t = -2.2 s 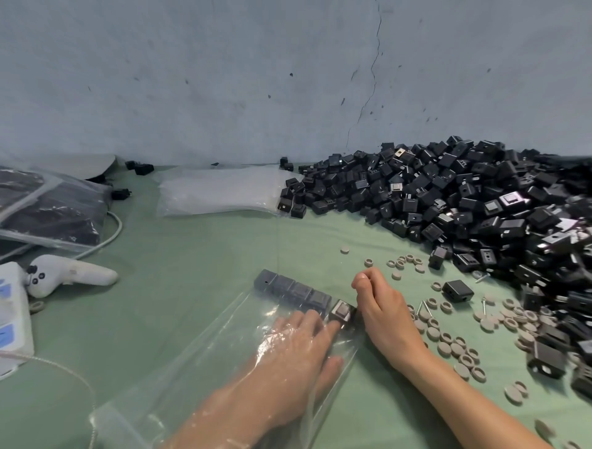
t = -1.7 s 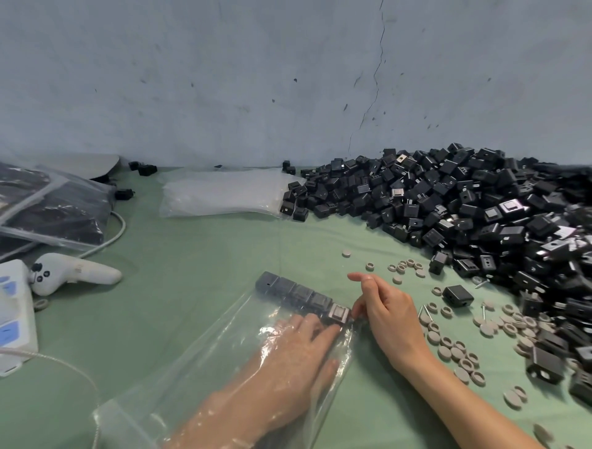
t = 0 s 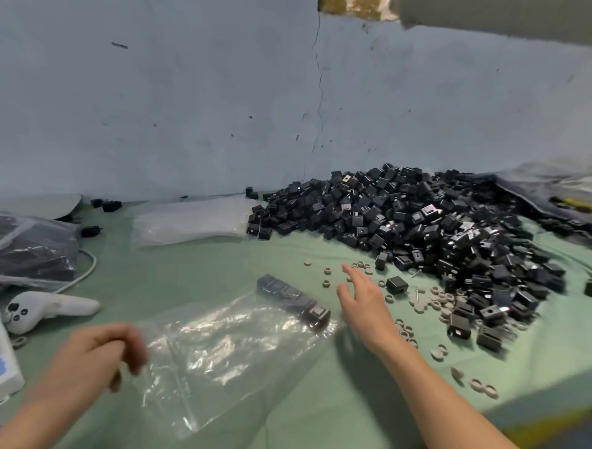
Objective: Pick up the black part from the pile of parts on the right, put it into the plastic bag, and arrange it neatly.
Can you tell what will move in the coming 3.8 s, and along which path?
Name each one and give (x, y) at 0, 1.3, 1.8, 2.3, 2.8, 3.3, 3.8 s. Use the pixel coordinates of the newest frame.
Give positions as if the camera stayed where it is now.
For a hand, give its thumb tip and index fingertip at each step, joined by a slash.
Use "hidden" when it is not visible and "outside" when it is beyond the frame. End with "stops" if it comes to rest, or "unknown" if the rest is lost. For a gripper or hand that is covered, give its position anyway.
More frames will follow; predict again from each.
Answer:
handful of black plug parts: (260, 231) (281, 225) (291, 228) (280, 224) (287, 233) (274, 232) (153, 275)
left hand: (122, 359)/(143, 360) (294, 225)/(273, 219) (300, 233)/(287, 222) (290, 223)/(277, 219) (292, 242)/(286, 235) (285, 231)/(281, 229) (169, 254)/(165, 257)
right hand: (340, 283)/(343, 262) (328, 253)/(333, 241) (329, 253)/(331, 242) (331, 254)/(332, 244) (329, 254)/(331, 244) (330, 255)/(331, 245) (298, 253)/(292, 240)

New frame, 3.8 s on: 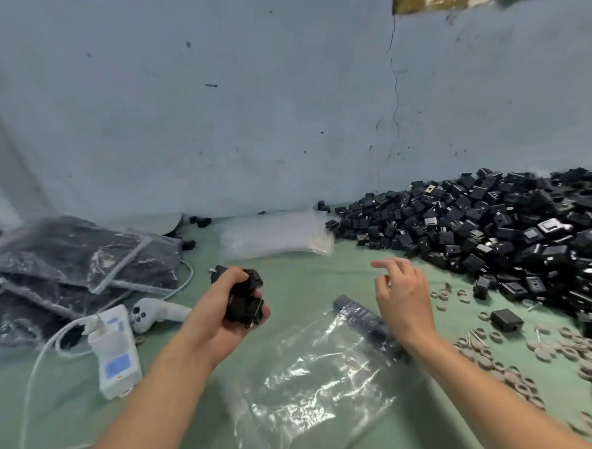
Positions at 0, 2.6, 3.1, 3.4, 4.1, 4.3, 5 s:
clear plastic zip bag: (314, 375) (304, 393) (304, 402) (301, 404) stops
handful of black plug parts: (240, 296) (325, 372) (324, 365) (324, 365) (331, 367) (332, 370) (330, 365)
left hand: (253, 276)/(249, 279) (300, 358)/(305, 343) (315, 343)/(314, 313) (303, 341)/(312, 345) (323, 341)/(327, 331) (324, 340)/(327, 318) (320, 336)/(327, 323)
right hand: (378, 277)/(371, 262) (360, 315)/(350, 297) (347, 317)/(333, 308) stops

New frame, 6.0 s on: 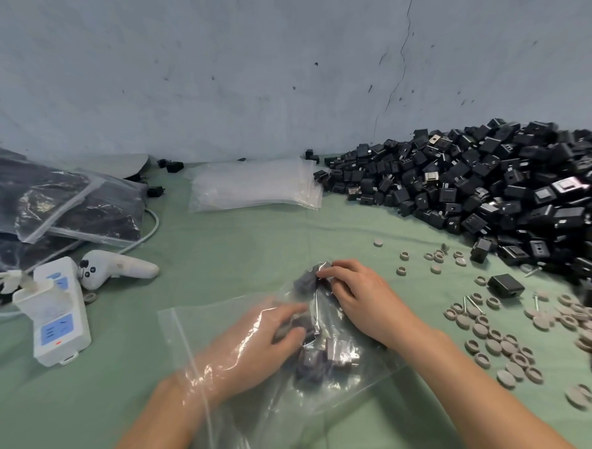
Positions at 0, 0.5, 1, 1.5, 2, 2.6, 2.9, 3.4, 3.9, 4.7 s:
left hand: (307, 328)/(313, 307) (299, 317)/(301, 325) (292, 312)/(305, 307) (285, 312)/(309, 315) (303, 317)/(324, 298) (312, 310)/(325, 294) (295, 312)/(309, 297) (285, 334)/(288, 305) (304, 303)/(302, 321) (327, 333)/(321, 321)
right hand: (334, 278)/(315, 272) (337, 277)/(318, 273) (339, 274)/(319, 274) (338, 275)/(319, 277) (344, 274)/(324, 277) (355, 277)/(344, 291) (354, 274)/(341, 289) (358, 275)/(339, 286) (369, 276)/(345, 281) (372, 277)/(347, 282)

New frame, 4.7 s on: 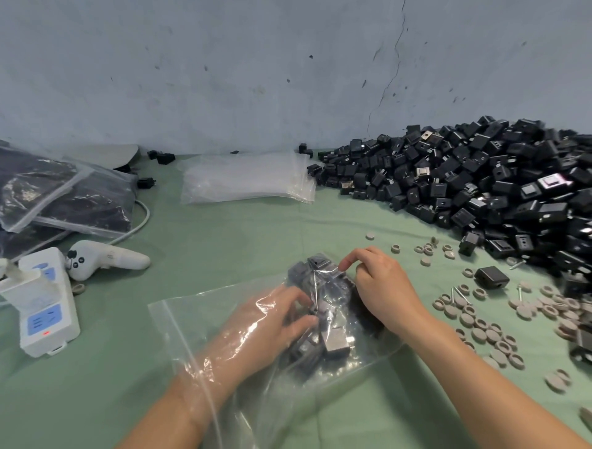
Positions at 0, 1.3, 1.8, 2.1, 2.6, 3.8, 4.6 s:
clear plastic zip bag: (270, 344) (267, 345) (268, 345) (269, 346) (264, 345) (264, 354) (262, 353)
handful of black plug parts: (312, 319) (311, 314) (323, 313) stops
left hand: (320, 322)/(314, 311) (319, 337)/(309, 317) (326, 327)/(323, 321) (338, 330)/(316, 327) (331, 335)/(325, 333) (360, 359)/(354, 342) (352, 348)/(330, 352)
right hand: (364, 268)/(340, 273) (362, 296)/(350, 326) (375, 277)/(353, 288) (374, 278)/(354, 283) (377, 279)/(356, 284) (376, 278)/(354, 283) (372, 277)/(353, 283)

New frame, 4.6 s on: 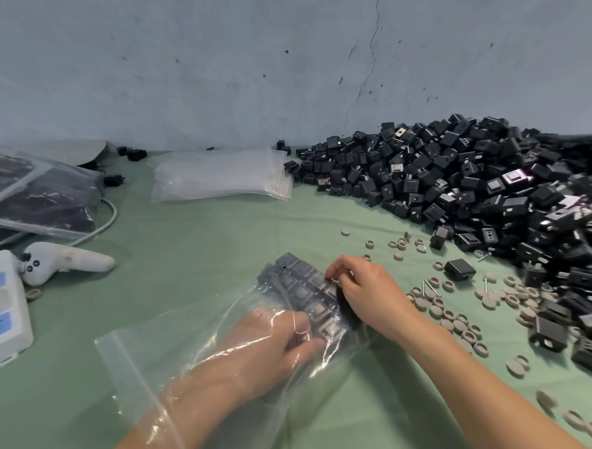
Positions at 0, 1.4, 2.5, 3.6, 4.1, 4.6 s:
clear plastic zip bag: (236, 354) (296, 324) stops
handful of black plug parts: hidden hidden (568, 336) (562, 326) (435, 263) (422, 254)
pair of black plug parts: hidden hidden outside outside (469, 262) (458, 258)
left hand: (323, 344)/(301, 349) (100, 290)/(105, 298) (203, 288)/(202, 257) (583, 353)/(570, 288) (441, 270)/(437, 240) (428, 261)/(414, 239)
right hand: (345, 272)/(326, 279) (270, 288)/(266, 257) (314, 272)/(307, 251) outside/(579, 279) (449, 269)/(443, 245) (438, 265)/(438, 239)

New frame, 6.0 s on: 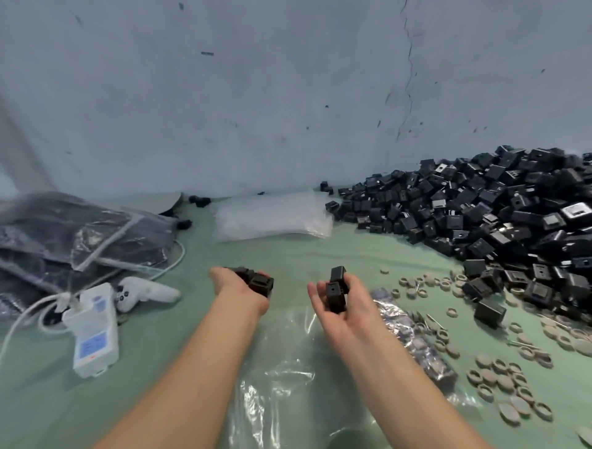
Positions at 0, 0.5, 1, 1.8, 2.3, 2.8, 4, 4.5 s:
handful of black plug parts: (252, 280) (227, 279) (205, 285) (204, 293) (182, 298) (180, 298) (297, 285) hidden
pair of black plug parts: (336, 289) (321, 293) (316, 293) (305, 296) (422, 264) (296, 345) hidden hidden
small gray round cap: hidden hidden hidden hidden (279, 358) (285, 355) (249, 258) (249, 258)
left hand: (235, 269)/(242, 270) (220, 277)/(221, 269) (198, 279)/(213, 270) (185, 280)/(209, 273) (157, 284)/(187, 277) (159, 287)/(182, 278) (287, 281)/(313, 285) unknown
right hand: (337, 271)/(327, 277) (326, 272)/(317, 282) (323, 272)/(313, 281) (314, 276)/(304, 279) (432, 253)/(425, 257) (274, 354)/(285, 341) (323, 283)/(309, 296) unknown

